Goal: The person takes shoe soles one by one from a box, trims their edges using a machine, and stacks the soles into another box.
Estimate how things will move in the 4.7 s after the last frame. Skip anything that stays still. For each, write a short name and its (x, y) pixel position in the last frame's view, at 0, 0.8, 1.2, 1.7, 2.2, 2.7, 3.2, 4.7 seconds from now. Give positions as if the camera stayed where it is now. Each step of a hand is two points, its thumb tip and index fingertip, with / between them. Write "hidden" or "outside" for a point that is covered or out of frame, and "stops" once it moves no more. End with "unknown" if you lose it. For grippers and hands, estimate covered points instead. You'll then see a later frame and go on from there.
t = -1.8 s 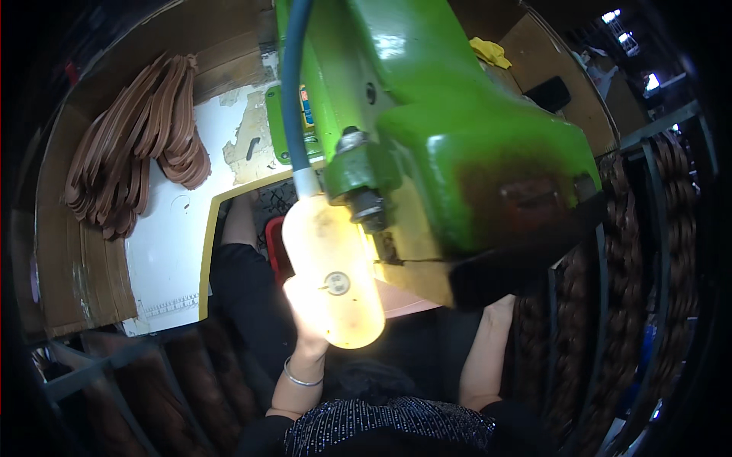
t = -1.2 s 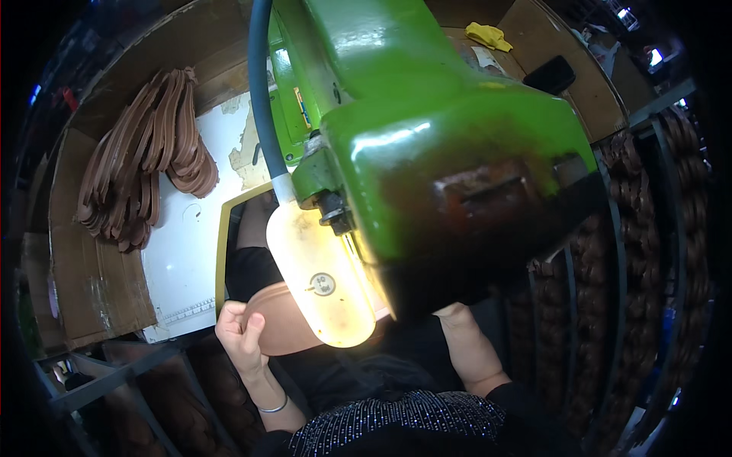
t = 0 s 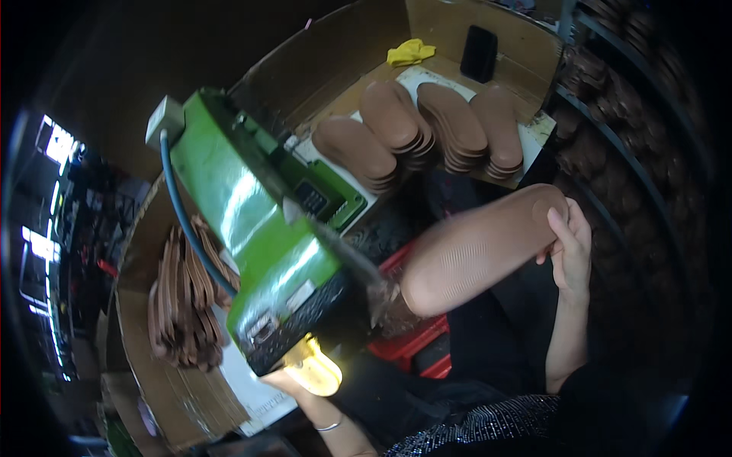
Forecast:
brown shoe sole: hidden (167, 280) (328, 370) (452, 331) (487, 325) (418, 330) (396, 362) (389, 351)
left hand: (271, 342)/(258, 330) (180, 306)/(180, 312) (324, 419)/(279, 408) (425, 317)/(412, 301) (409, 335)/(398, 323) (362, 363)/(350, 347) (357, 392)/(344, 383) (358, 357)/(330, 358)
right hand: (548, 216)/(540, 204) (414, 248)/(399, 253) (397, 305)/(376, 318) (475, 369)/(470, 350) (522, 283)/(519, 262) (461, 245)/(454, 217) (457, 283)/(449, 270) (443, 285)/(428, 261)

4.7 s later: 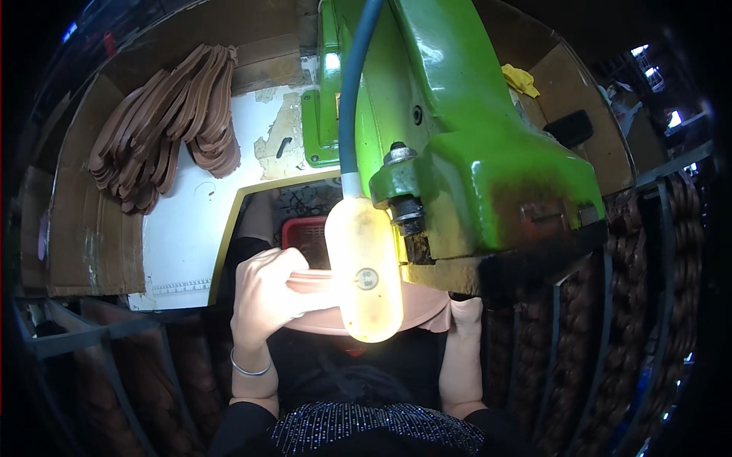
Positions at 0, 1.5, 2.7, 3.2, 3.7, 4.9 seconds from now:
brown shoe sole: (366, 306) (429, 316) (388, 317) (434, 305) (519, 151) hidden
brown shoe sole: hidden hidden hidden hidden (165, 100) (416, 320)
left hand: (332, 295)/(299, 278) (376, 304)/(369, 287) (388, 303)/(383, 275) (307, 287)/(309, 266) (164, 120)/(144, 127) (434, 293)/(427, 276)
right hand: (450, 274)/(450, 244) (502, 284)/(505, 271) (411, 286)/(440, 279) (450, 281)/(462, 247) (524, 177)/(533, 179) (399, 359)/(406, 336)

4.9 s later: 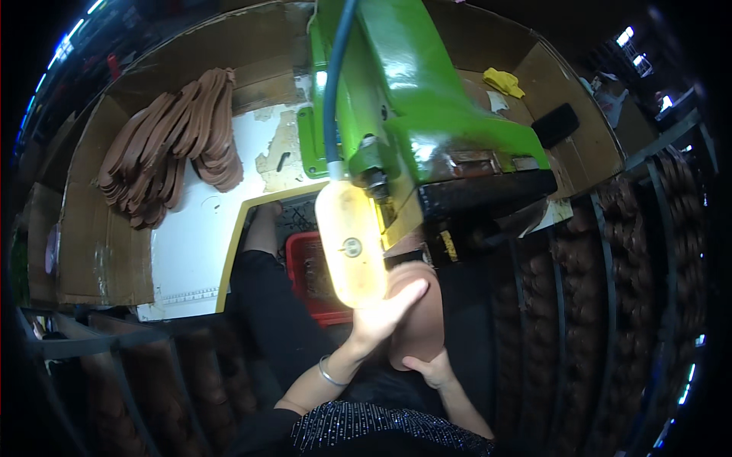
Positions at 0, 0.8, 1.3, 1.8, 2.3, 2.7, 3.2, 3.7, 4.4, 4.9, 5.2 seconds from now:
brown shoe sole: (416, 318) (405, 302) (345, 322) (397, 311) (438, 319) (410, 304) (334, 313) (365, 299) (392, 308) (391, 317) (407, 318)
left hand: (429, 286)/(421, 270) (334, 288)/(333, 278) (298, 344)/(300, 334) (378, 277)/(380, 268) (379, 295)/(376, 290) (340, 288)/(339, 275) (281, 316)/(275, 300) (346, 275)/(320, 264) (387, 302)/(381, 275) (359, 296)/(345, 275) (403, 285)/(390, 263)
right hand: (405, 360)/(410, 337) (484, 276)/(483, 255) (440, 285)/(438, 244) (388, 344)/(390, 317) (501, 300)/(500, 291) (479, 243)/(480, 221) (435, 273)/(438, 245) (428, 263)/(442, 235) (391, 282)/(402, 264) (375, 285)/(381, 271) (399, 346)/(402, 327)

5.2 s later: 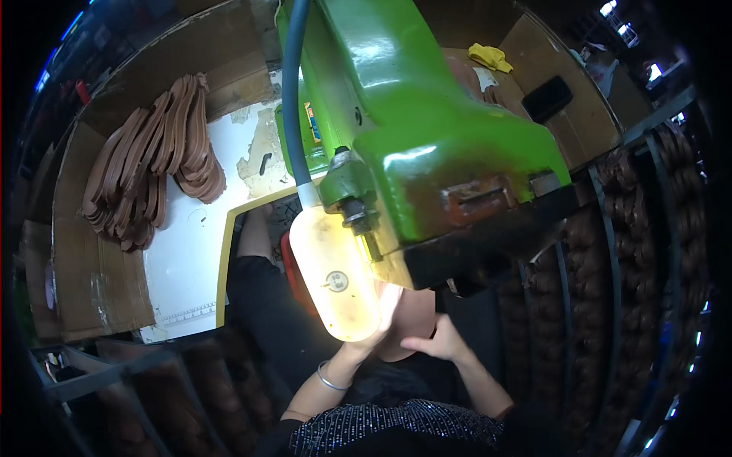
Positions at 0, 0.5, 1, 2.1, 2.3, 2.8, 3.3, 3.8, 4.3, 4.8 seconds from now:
brown shoe sole: (409, 315) (437, 315) (524, 232) hidden hidden hidden hidden hidden hidden hidden
brown shoe sole: hidden hidden hidden (142, 141) (169, 211) (395, 318) (413, 332) (419, 333) (411, 300) (430, 291)
left hand: (402, 285)/(386, 262) (384, 302)/(365, 276) (427, 309)/(437, 296) (167, 159)/(160, 175) (169, 263)/(133, 256) (373, 313)/(366, 288) (392, 290)/(387, 272) (389, 295)/(382, 284) (352, 297)/(341, 278) (392, 290)/(396, 281)
right hand: (404, 342)/(405, 322) (490, 319)/(490, 312) (515, 245)/(521, 230) (470, 232)/(478, 219) (382, 304)/(378, 291) (424, 326)/(430, 294) (410, 374)/(406, 347) (432, 370)/(427, 339) (480, 280)/(491, 247) (514, 266)/(509, 250)

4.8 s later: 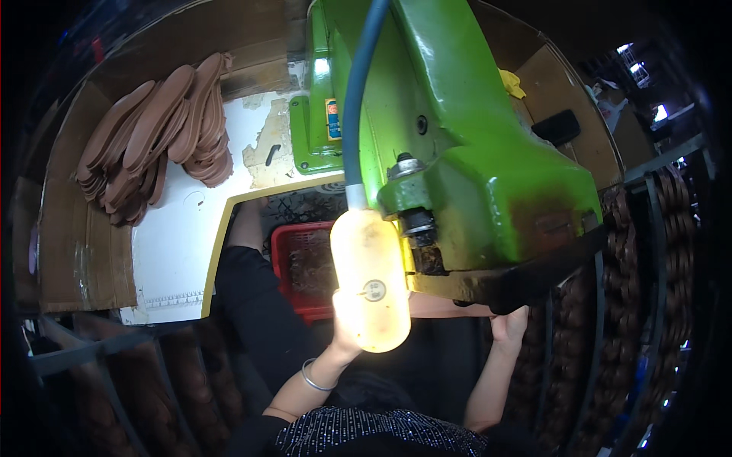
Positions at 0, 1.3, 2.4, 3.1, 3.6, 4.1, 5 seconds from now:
brown shoe sole: (426, 304) (387, 324) (375, 324) (380, 329) (384, 319) (398, 328) (431, 297)
left hand: (391, 300)/(396, 291) (381, 302)/(377, 270) (336, 336)/(324, 330) (353, 309)/(352, 292) (384, 318)/(381, 303) (362, 285)/(353, 278) (398, 303)/(383, 283)
right hand: (508, 288)/(504, 272) (425, 290)/(431, 274) (430, 275)/(437, 245) (414, 273)/(423, 252) (419, 284)/(418, 284) (450, 292)/(448, 268) (495, 293)/(494, 273)

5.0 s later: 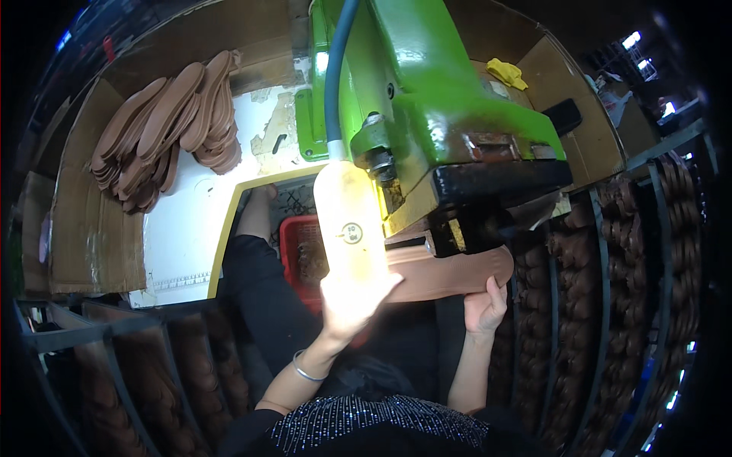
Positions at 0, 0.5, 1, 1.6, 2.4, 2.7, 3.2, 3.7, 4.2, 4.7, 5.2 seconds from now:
brown shoe sole: (429, 278) (390, 280) (362, 316) (366, 311) (374, 277) (378, 274) (359, 305) (347, 276) (336, 270) hidden hidden
brown shoe sole: (209, 97) (209, 97) (209, 97) (209, 97) (209, 97) (209, 97) (209, 97) (209, 97) (200, 96) (334, 311) (414, 309)
left hand: (395, 280)/(381, 261) (328, 269)/(321, 274) (323, 346)/(316, 331) (354, 276)/(353, 265) (353, 290)/(350, 276) (351, 282)/(355, 264) (338, 282)/(335, 274) (339, 280)/(327, 256) (207, 128)/(188, 132) (304, 343)/(281, 306) (413, 256)/(410, 256)
right hand: (494, 276)/(494, 257) (473, 264)/(478, 252) (412, 265)/(411, 248) (397, 267)/(403, 248) (400, 270)/(406, 258) (400, 267)/(406, 258) (392, 268)/(395, 244) (377, 263)/(379, 245) (384, 288)/(388, 274) (386, 303)/(378, 281) (396, 360)/(394, 337)

